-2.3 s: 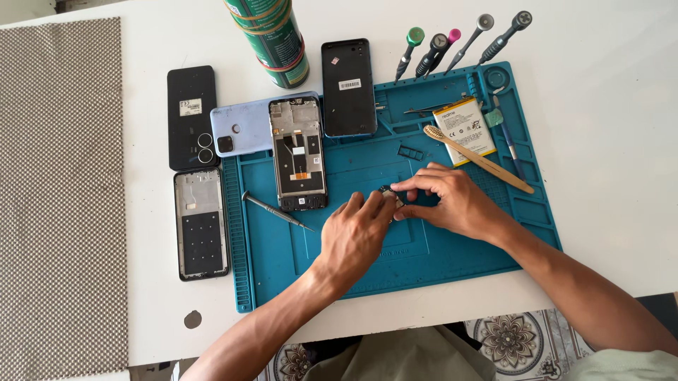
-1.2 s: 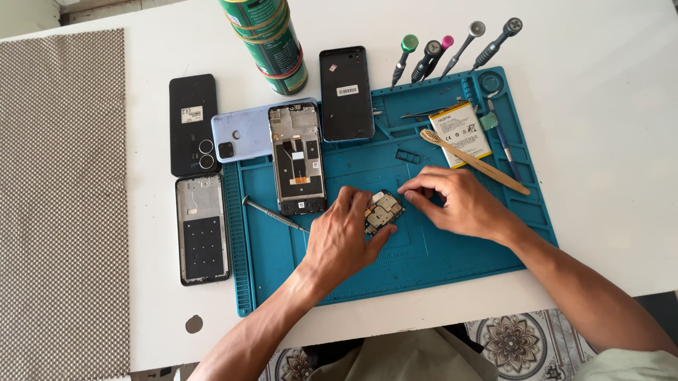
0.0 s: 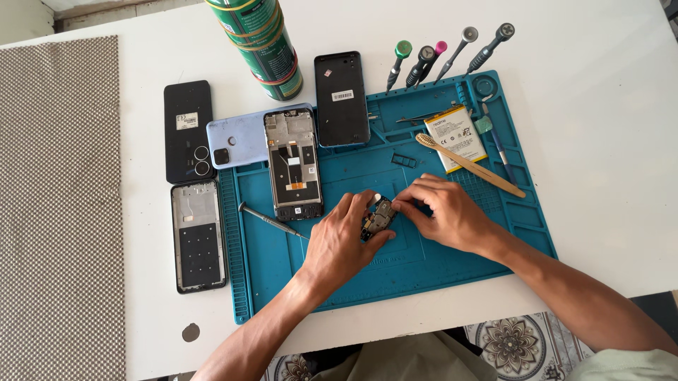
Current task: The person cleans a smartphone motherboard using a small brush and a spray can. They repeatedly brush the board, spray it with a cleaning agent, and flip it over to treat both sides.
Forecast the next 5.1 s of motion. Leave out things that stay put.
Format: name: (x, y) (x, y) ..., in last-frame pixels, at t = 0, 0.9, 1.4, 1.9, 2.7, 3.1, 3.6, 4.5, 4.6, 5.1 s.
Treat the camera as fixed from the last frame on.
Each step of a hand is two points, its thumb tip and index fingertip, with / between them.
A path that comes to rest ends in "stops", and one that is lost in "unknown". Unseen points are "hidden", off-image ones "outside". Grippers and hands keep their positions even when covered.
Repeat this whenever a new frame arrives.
smartphone motherboard: (378, 216) (368, 218) (378, 223) (384, 223) (391, 222) (388, 227) (380, 225) (382, 220) stops
left hand: (391, 237)/(370, 196) (381, 232)/(356, 197) (375, 218)/(365, 208) (380, 218)/(371, 206) (376, 213)/(371, 208) (374, 216)/(368, 208) (365, 219)/(364, 193) (368, 242)/(377, 222) (368, 240)/(377, 220) (372, 237)/(377, 218)
right hand: (397, 208)/(399, 203) (417, 161)/(425, 153) (392, 209)/(386, 204) (393, 215)/(389, 206) (392, 216)/(388, 204) (392, 211)/(386, 202) (389, 240)/(382, 203) stops

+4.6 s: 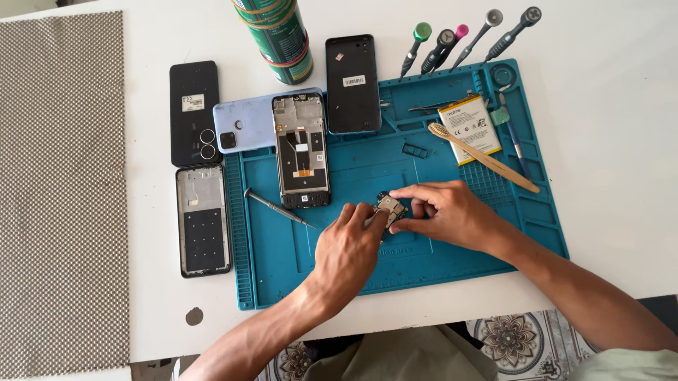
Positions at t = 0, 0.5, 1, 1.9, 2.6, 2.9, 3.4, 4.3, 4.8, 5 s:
smartphone motherboard: (389, 210) (389, 209) (390, 212) (386, 244) (381, 227) (384, 235) (365, 148) (365, 136) (369, 152) (372, 150)
green spray can: (278, 37) (278, 37) (278, 37) (278, 37) outside (540, 109) (510, 213) (482, 195) (480, 191) (486, 194)
left hand: (374, 231)/(384, 211) (378, 227)/(384, 209) (373, 230)/(388, 208) (381, 222)/(367, 222) (388, 246)/(378, 203) (391, 249)/(378, 205) (380, 159)/(369, 110) (377, 149)/(369, 103) (373, 138)/(378, 118) (371, 140)/(378, 119)
right hand: (397, 231)/(390, 193) (397, 232)/(389, 194) (395, 234)/(389, 197) (247, 94)/outside outside (524, 116)/outside (465, 214)/(474, 129) (432, 196)/(437, 116) (435, 189)/(450, 104) (435, 194)/(435, 115)

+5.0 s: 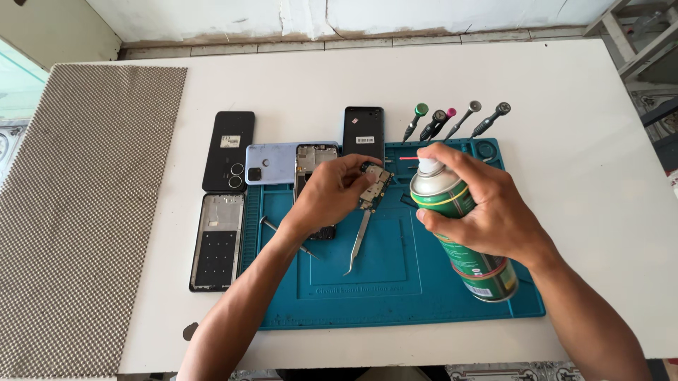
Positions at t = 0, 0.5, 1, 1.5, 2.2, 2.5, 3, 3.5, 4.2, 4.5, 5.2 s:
smartphone motherboard: (373, 186) (374, 186) (378, 194) (374, 192) (375, 188) (375, 189) (372, 186) (354, 212) (347, 211) (347, 216) (453, 181)
green spray can: (464, 233) (466, 240) (470, 242) (468, 241) (470, 237) (472, 242) (470, 235) (407, 95) (312, 82) stops
left hand: (374, 177)/(380, 164) (377, 173)/(382, 162) (383, 178)/(381, 174) (376, 173)/(376, 171) (380, 180)/(383, 164) (376, 172)/(378, 174) (374, 166)/(376, 165) (355, 202)/(362, 185) (349, 206)/(353, 187) (350, 203)/(352, 197) (398, 237)/(397, 229)
right hand: (420, 218)/(422, 156) (415, 226)/(410, 169) (415, 229)/(410, 172) (413, 227)/(410, 168) (417, 221)/(413, 164) (416, 226)/(408, 170) (419, 221)/(420, 161) (384, 80)/outside (286, 76)/(305, 13) (346, 135)/(354, 92) (473, 175)/(470, 161)

